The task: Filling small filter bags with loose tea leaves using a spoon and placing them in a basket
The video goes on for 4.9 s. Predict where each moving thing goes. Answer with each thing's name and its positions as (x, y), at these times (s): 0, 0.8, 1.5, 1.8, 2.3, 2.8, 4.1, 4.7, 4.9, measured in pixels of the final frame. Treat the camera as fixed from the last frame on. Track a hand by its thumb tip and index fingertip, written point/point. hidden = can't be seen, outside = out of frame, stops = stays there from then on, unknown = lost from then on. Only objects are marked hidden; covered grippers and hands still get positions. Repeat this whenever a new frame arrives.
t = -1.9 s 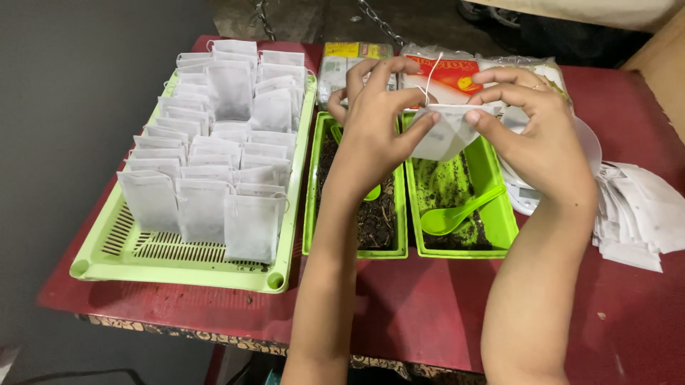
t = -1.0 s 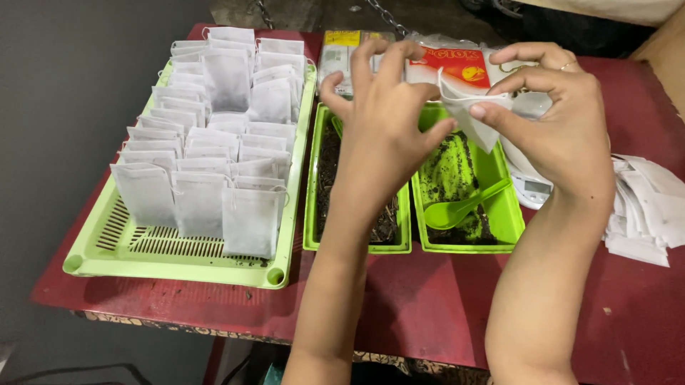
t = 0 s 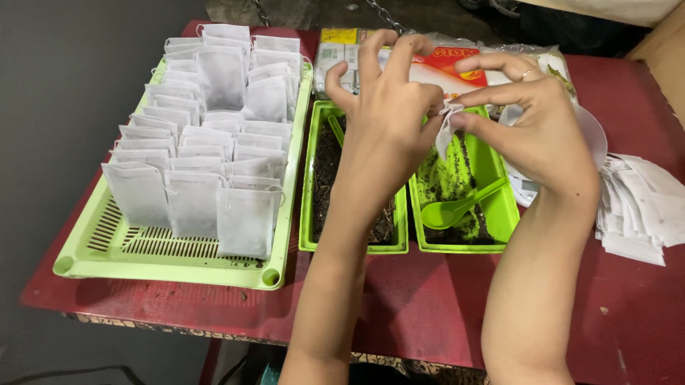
white drawstring filter bag: (447, 127) (439, 112) (456, 115) (459, 113) (429, 112) (441, 117) (445, 126) stops
green plastic spoon: (456, 209) (456, 209) (456, 209) (456, 209) (456, 209) (456, 208) (483, 199) (459, 200) (454, 199)
left hand: (441, 118)/(429, 128) (464, 114)/(440, 99) (450, 155)/(435, 134) (459, 171)/(445, 101) (397, 142)/(388, 132) (406, 144)/(398, 137) (408, 153)/(402, 144) (408, 150)/(402, 146) (405, 148)/(400, 148)
right hand: (453, 118)/(455, 103) (466, 96)/(469, 85) (487, 90)/(492, 73) (502, 87)/(508, 68) (471, 178)/(469, 168) (493, 200)/(484, 196) (493, 183)/(496, 185) (465, 173)/(493, 185) (459, 178)/(482, 190)

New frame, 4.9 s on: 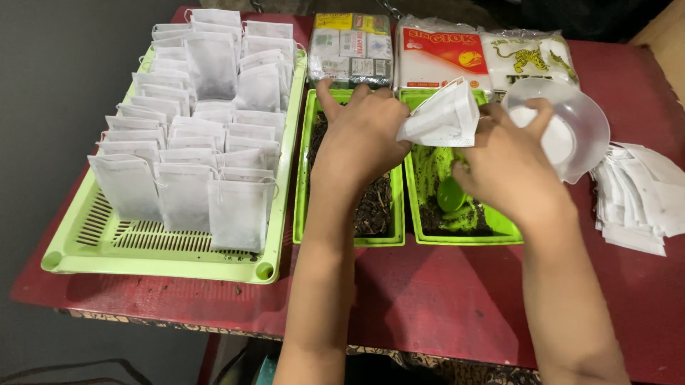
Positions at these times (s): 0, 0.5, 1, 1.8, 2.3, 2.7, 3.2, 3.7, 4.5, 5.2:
white drawstring filter bag: (443, 118) (444, 120) (444, 122) (440, 122) (437, 121) (438, 122) (436, 121) (435, 121) (434, 122) (428, 128)
green plastic spoon: (453, 190) (481, 202) (474, 206) (473, 205) (459, 211) (461, 214) (441, 198) (452, 181) (443, 192) (483, 155)
left hand: (402, 137)/(397, 137) (404, 140)/(399, 141) (398, 145)/(400, 134) (397, 147)/(398, 135) (395, 146)/(396, 134) (395, 147)/(395, 133) (396, 147)/(395, 135) (394, 141)/(390, 150) (401, 143)/(394, 147) (377, 147)/(380, 155)
right hand: (458, 168)/(481, 180) (495, 171)/(483, 164) (463, 179)/(463, 165) (463, 177)/(459, 164) (452, 179)/(453, 162) (452, 177)/(450, 151) (439, 161)/(451, 142) (462, 149)/(468, 146) (443, 169)/(474, 164) (506, 113)/(517, 110)

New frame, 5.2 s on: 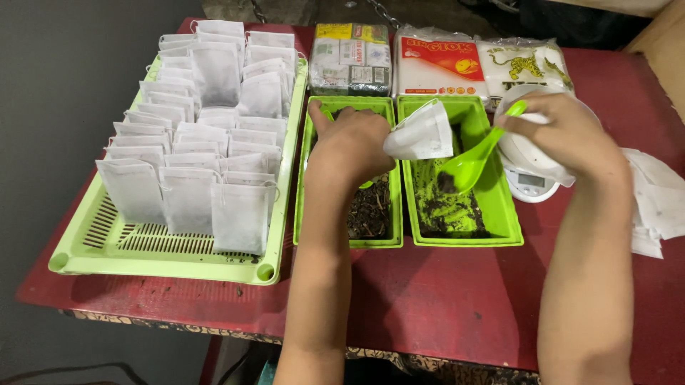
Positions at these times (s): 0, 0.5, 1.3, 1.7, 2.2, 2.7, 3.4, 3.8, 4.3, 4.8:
white drawstring filter bag: (423, 133) (432, 137) (426, 124) (421, 118) (422, 119) (421, 118) (406, 113) (411, 114) stops
green plastic spoon: (476, 158) (511, 109) (520, 80) (457, 169) (429, 198) (447, 187) (431, 201) (466, 217) (441, 204) (442, 203)
left hand: (374, 151)/(378, 159) (384, 159)/(384, 168) (421, 160)/(393, 158) (413, 155)/(386, 150) (408, 154)/(388, 148) (412, 156)/(387, 148) (398, 151)/(376, 145) (400, 151)/(377, 144) (401, 152)/(377, 144) (402, 151)/(375, 151)
right hand: (499, 118)/(510, 115) (568, 70)/(567, 66) (592, 77)/(583, 66) (462, 147)/(471, 143) (435, 174)/(447, 168) (443, 172)/(458, 173) (435, 179)/(439, 174) (448, 185)/(452, 183) (439, 177)/(444, 168) (437, 174)/(464, 186)

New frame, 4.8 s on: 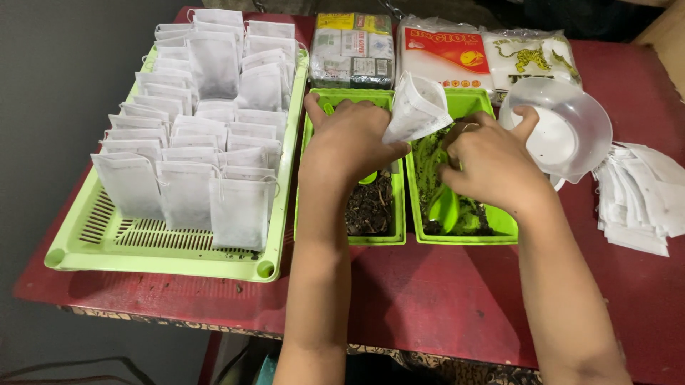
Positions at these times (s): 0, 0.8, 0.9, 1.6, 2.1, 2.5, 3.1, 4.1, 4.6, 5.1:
white drawstring filter bag: (417, 109) (416, 109) (416, 109) (419, 110) (417, 110) (412, 112) (442, 128) (414, 112) (418, 114) (423, 115)
green plastic spoon: (446, 200) (455, 183) (455, 179) (434, 201) (443, 188) (487, 150) (512, 91) (474, 127) (463, 116) (462, 117)
left hand: (406, 146)/(378, 145) (407, 146)/(379, 147) (407, 145)/(378, 148) (407, 146)/(379, 144) (402, 147)/(380, 148) (380, 149)/(376, 154) (418, 166)/(404, 164) (400, 143)/(378, 156) (408, 148)/(384, 146) (414, 153)/(387, 151)
right hand: (442, 170)/(469, 182) (466, 143)/(490, 167) (468, 140)/(504, 161) (436, 187)/(462, 188) (454, 153)/(460, 162) (521, 106)/(514, 114) (584, 57)/(572, 65) (484, 110)/(496, 112) (488, 142)/(492, 133) (474, 134)/(481, 135)

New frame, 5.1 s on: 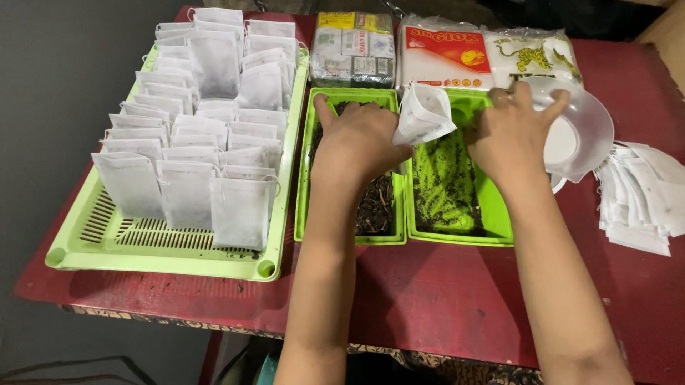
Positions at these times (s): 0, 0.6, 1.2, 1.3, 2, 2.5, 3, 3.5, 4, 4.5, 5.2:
green plastic spoon: (462, 117) hidden hidden hidden (465, 113) hidden hidden hidden (444, 175) (464, 113) (470, 116)
right hand: (475, 133)/(482, 134) (469, 127)/(463, 129) (477, 123)/(471, 125) (479, 123)/(467, 130) (472, 115)/(468, 118) (459, 140)/(468, 142) (460, 108)/(473, 127) (459, 124)/(465, 127) (467, 153)/(488, 154) (459, 113)/(471, 113) (480, 113)/(489, 118)

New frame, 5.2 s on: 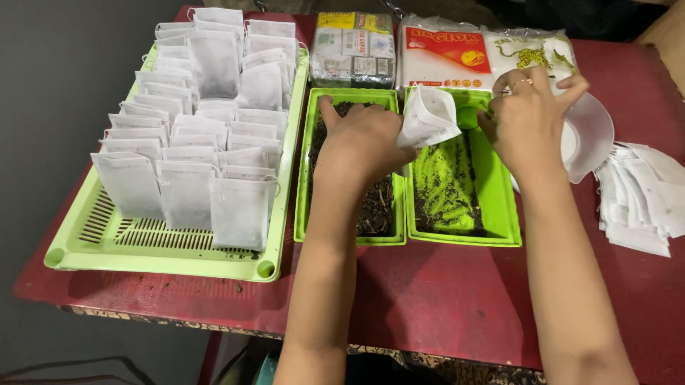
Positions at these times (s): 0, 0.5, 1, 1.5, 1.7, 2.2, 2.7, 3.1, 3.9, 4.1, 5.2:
green plastic spoon: (470, 117) (477, 116) (448, 161) (440, 155) (441, 154) (444, 204) (455, 203) (447, 170) (439, 170) (443, 164) (469, 193)
right hand: (480, 114)/(489, 119) (481, 114)/(496, 108) (472, 148)/(483, 137) (462, 151)/(482, 137) (464, 152)/(490, 143) (456, 200)/(472, 193) (448, 196)/(468, 190) (455, 178)/(476, 175) (450, 175)/(474, 172) (450, 177)/(469, 168) (479, 192)/(496, 187)

